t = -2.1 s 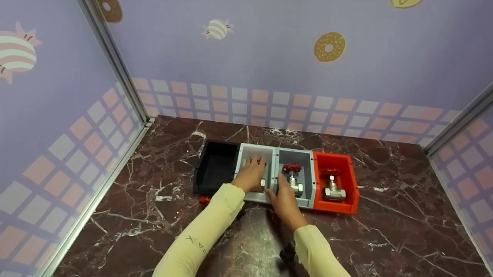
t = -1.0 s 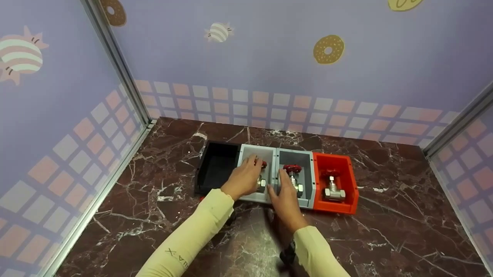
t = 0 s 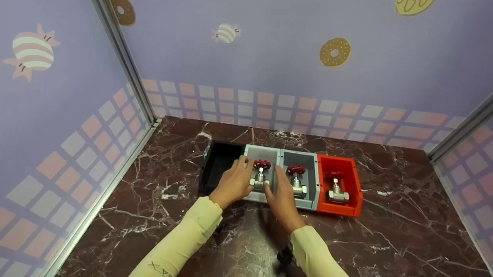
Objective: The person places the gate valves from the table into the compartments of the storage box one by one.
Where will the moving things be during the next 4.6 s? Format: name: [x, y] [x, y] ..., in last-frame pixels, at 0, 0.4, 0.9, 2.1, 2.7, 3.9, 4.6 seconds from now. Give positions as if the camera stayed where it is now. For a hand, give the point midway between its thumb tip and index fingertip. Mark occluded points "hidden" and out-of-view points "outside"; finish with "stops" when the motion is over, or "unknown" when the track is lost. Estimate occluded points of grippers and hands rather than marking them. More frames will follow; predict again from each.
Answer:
metal gate valve with red handwheel: [209, 210] [209, 210] [209, 210] [209, 210] [209, 210] [209, 210] [200, 217]
left hand: [250, 171] [243, 172] [237, 176] [227, 192] [224, 205] [218, 212] [218, 212]
right hand: [267, 171] [261, 172] [255, 173] [251, 175] [250, 176] [248, 177] [244, 176]

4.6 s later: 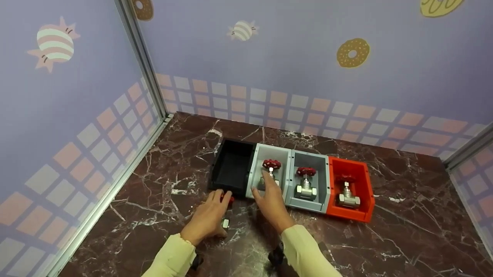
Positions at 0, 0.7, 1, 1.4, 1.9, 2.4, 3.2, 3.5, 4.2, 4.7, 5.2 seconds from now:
metal gate valve with red handwheel: [220, 215] [219, 216] [219, 216] [219, 214] [219, 208] [222, 201] [224, 191] [226, 187] [228, 181] [229, 177] [231, 173]
left hand: [227, 209] [227, 209] [226, 209] [227, 208] [226, 203] [228, 196] [232, 185] [233, 182] [234, 177] [236, 173] [237, 169]
right hand: [254, 175] [252, 176] [251, 175] [250, 175] [247, 174] [247, 172] stops

